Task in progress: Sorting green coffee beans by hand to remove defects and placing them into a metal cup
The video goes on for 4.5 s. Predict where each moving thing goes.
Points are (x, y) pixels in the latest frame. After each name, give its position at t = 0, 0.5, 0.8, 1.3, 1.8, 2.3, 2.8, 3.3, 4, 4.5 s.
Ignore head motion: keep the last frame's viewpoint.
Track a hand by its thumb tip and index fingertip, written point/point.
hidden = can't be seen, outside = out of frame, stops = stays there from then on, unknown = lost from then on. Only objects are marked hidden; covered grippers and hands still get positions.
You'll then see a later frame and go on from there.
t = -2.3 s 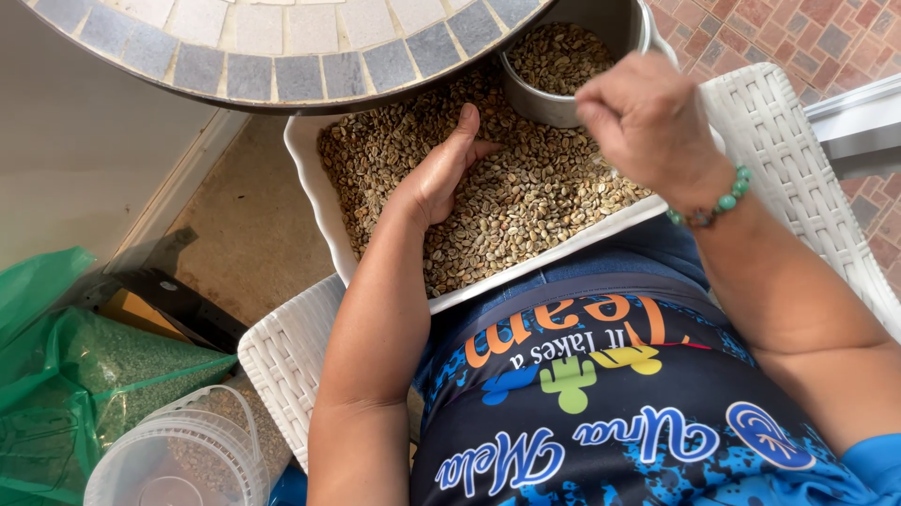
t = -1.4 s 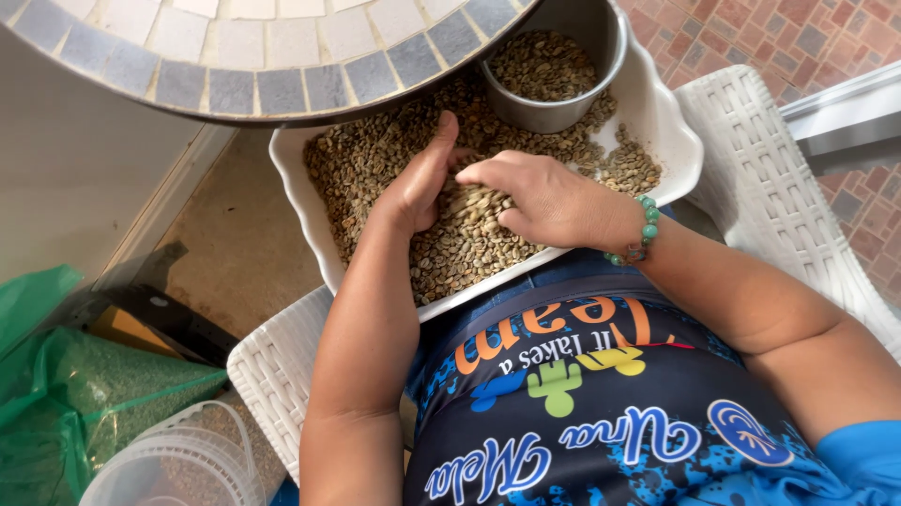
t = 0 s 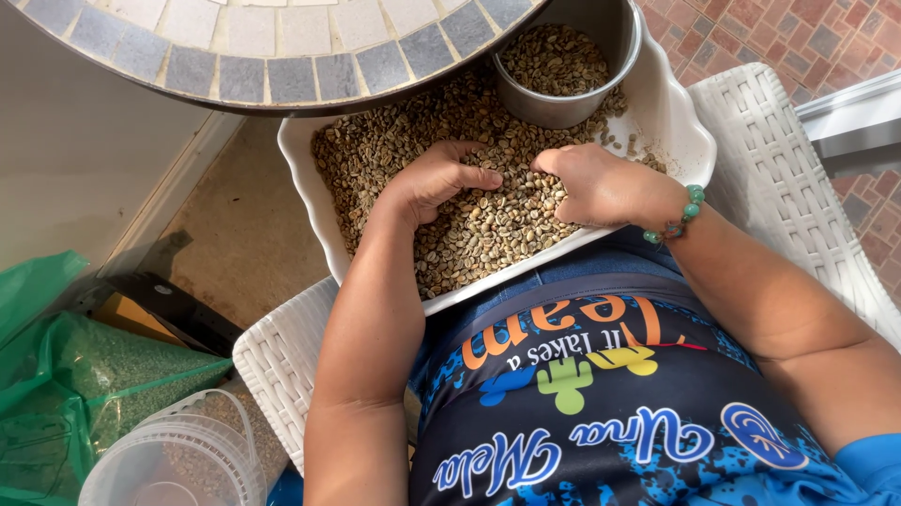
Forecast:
left hand: (491, 183)/(487, 157) (484, 185)/(487, 159) (487, 187)/(499, 165) (476, 135)/(485, 133) (479, 122)/(489, 114) (468, 124)/(477, 116) (463, 122)/(481, 119) (464, 123)/(481, 119) (456, 111)/(469, 112) (455, 111)/(470, 111)
right hand: (561, 207)/(545, 177) (556, 206)/(531, 172) (551, 203)/(524, 168) (551, 195)/(527, 169) (553, 193)/(530, 165) (542, 194)/(519, 168) (530, 186)/(514, 194) (519, 184)/(514, 182) (533, 185)/(505, 182) (517, 195)/(502, 193)

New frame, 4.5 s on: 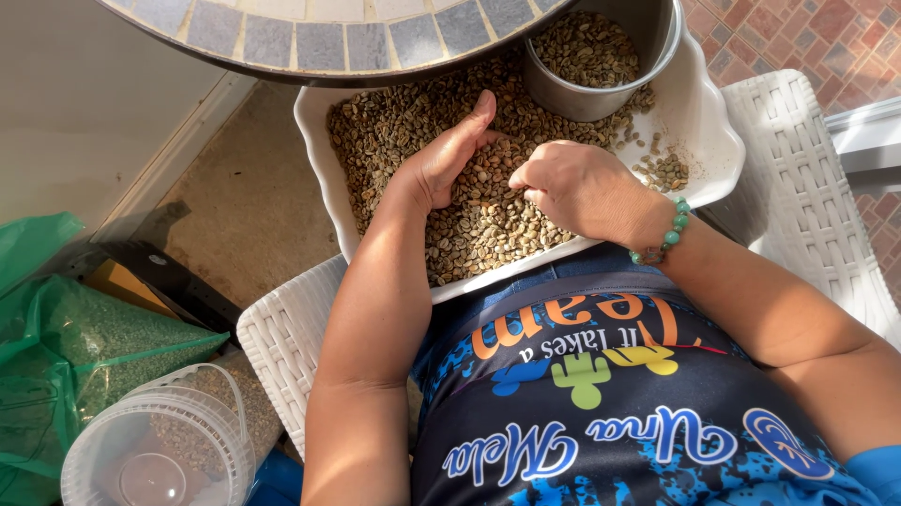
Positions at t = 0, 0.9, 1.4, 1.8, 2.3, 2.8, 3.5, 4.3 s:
right hand: (535, 189)/(519, 186) (513, 215)/(503, 212) (519, 205)/(519, 203) (527, 186)/(512, 192) (536, 189)/(517, 194) (514, 205)/(516, 203) (583, 70)/(582, 76) (551, 185)/(521, 187)

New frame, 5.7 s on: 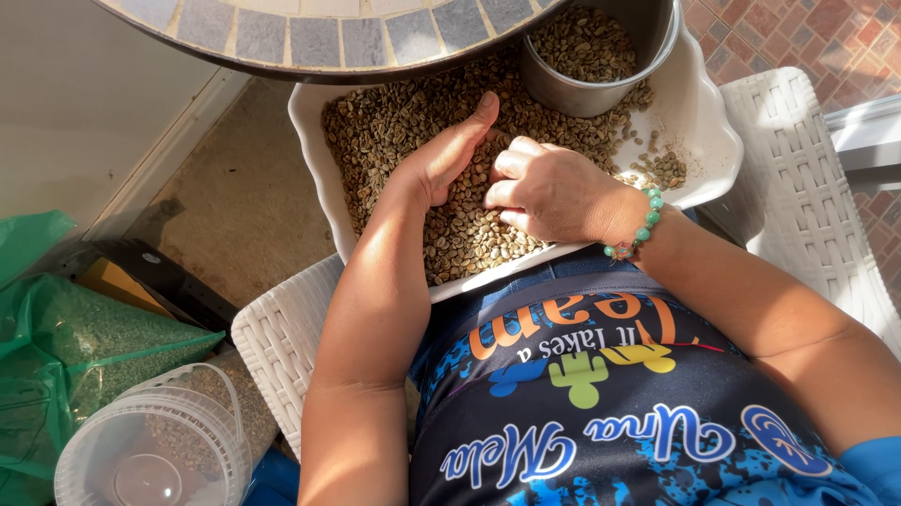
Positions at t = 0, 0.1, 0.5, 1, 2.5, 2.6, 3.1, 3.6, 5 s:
left hand: (489, 95)/(493, 109) (486, 94)/(491, 111) (499, 96)/(499, 108) (516, 91)/(497, 111) (453, 122)/(451, 126) (447, 116)/(444, 118) (441, 76)/(452, 85) (433, 74)/(431, 77) (445, 76)/(476, 107)
right hand: (499, 214)/(496, 207) (510, 199)/(511, 199) (506, 179)/(513, 130) (504, 169)/(524, 125) (470, 100)/(464, 91) (462, 100)/(452, 93) (450, 131)/(464, 111) (498, 149)/(495, 148) (473, 156)/(475, 118)

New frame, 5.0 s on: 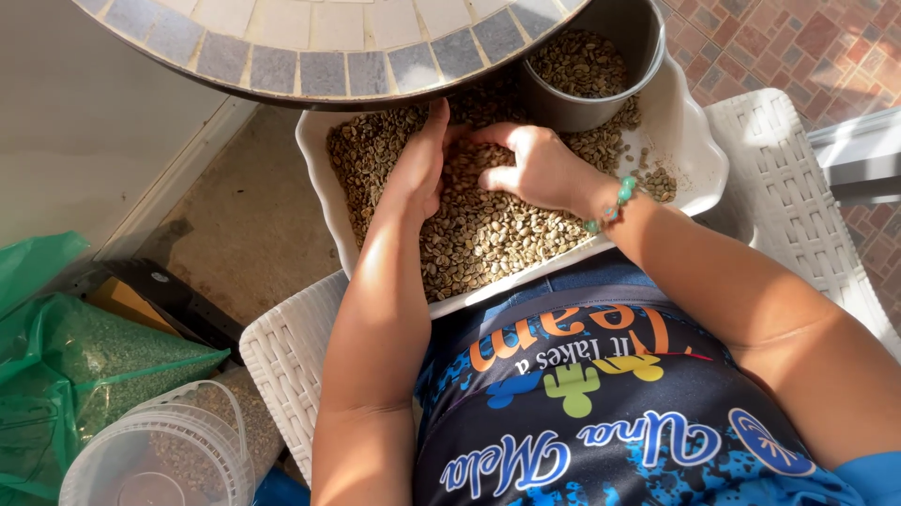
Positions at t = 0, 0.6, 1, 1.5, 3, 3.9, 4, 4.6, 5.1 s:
handful of green coffee beans: hidden hidden (470, 153) (463, 154) (461, 182) (464, 181) (463, 179) (467, 169) (467, 171)
left hand: (444, 101)/(474, 128) (432, 107)/(495, 132) (413, 115)/(486, 131) (404, 108)/(476, 118) (405, 134)/(480, 133) (400, 130)/(488, 125) (397, 126)/(491, 123) (393, 123)/(485, 129) (390, 125)/(486, 127)
right hand: (471, 174)/(473, 139) (467, 179)/(465, 137) (478, 214)/(467, 168) (489, 225)/(472, 147) (478, 206)/(468, 160) (481, 214)/(473, 184) (476, 223)/(463, 196) (488, 172)/(492, 139) (483, 177)/(482, 134)

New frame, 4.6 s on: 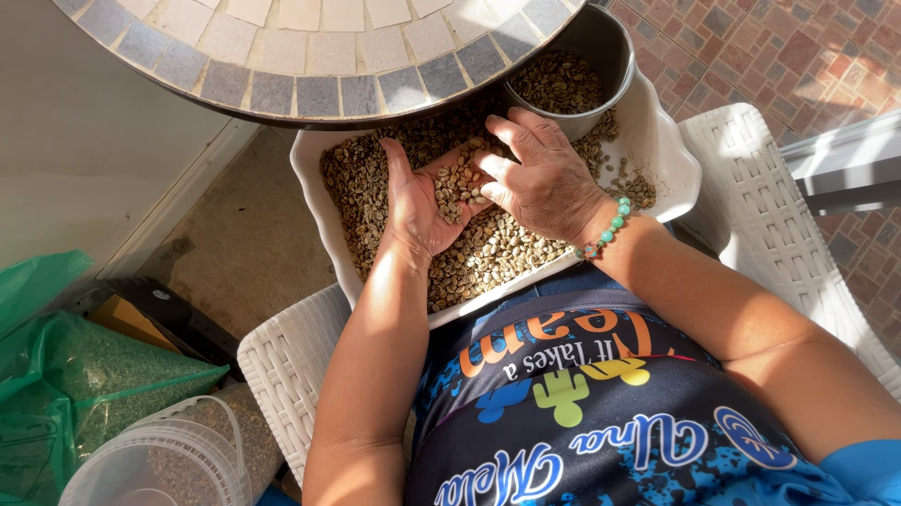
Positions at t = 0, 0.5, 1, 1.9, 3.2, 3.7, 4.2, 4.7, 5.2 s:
handful of green coffee beans: (458, 184) (457, 186) (451, 190) (454, 190) (476, 184) (478, 184) (478, 181) (473, 186) (473, 188)
left hand: (386, 143)/(474, 146) (383, 144)/(474, 144) (379, 149)/(467, 145) (395, 138)/(480, 147) (385, 147)/(486, 141) stops
right hand: (476, 186)/(479, 156) (472, 191)/(469, 151) (469, 213)/(467, 184) (468, 218)/(459, 190) (498, 169)/(504, 169) (505, 159)/(505, 159) (516, 144)/(515, 154) (499, 168)/(502, 169) (493, 170)/(502, 173)

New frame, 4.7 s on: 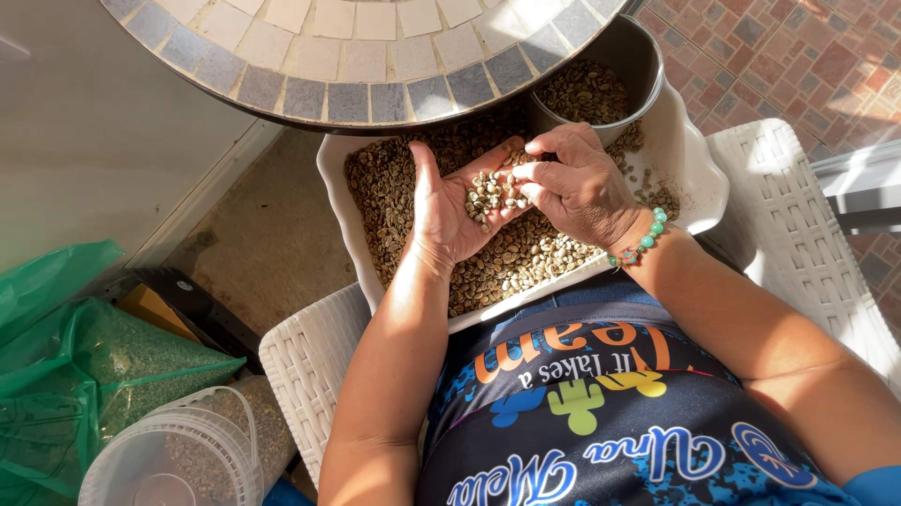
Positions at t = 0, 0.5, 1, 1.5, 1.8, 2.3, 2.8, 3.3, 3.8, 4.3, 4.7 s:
metal cup: (595, 82) (595, 82) (595, 82) (595, 95) (637, 132) (559, 143) (455, 168) (452, 175) (444, 167) (458, 120) (480, 32)
left hand: (409, 156)/(510, 152) (412, 148)/(513, 150) (413, 142)/(528, 150) (413, 144)/(522, 148) (426, 142)/(512, 149) (412, 140)/(486, 148) (403, 142)/(474, 147) (386, 184)/(445, 188) (411, 166)/(476, 172) (435, 134)/(502, 142) (424, 141)/(516, 152)
right hand: (521, 177)/(525, 178) (515, 179)/(524, 181) (598, 92)/(607, 113) (604, 143)/(616, 146) (661, 167)/(657, 174) (628, 224)/(604, 219) (520, 224)/(536, 226) (514, 227)/(531, 232) (513, 227)/(512, 225) (513, 184)/(515, 200) (531, 70)/(534, 104)

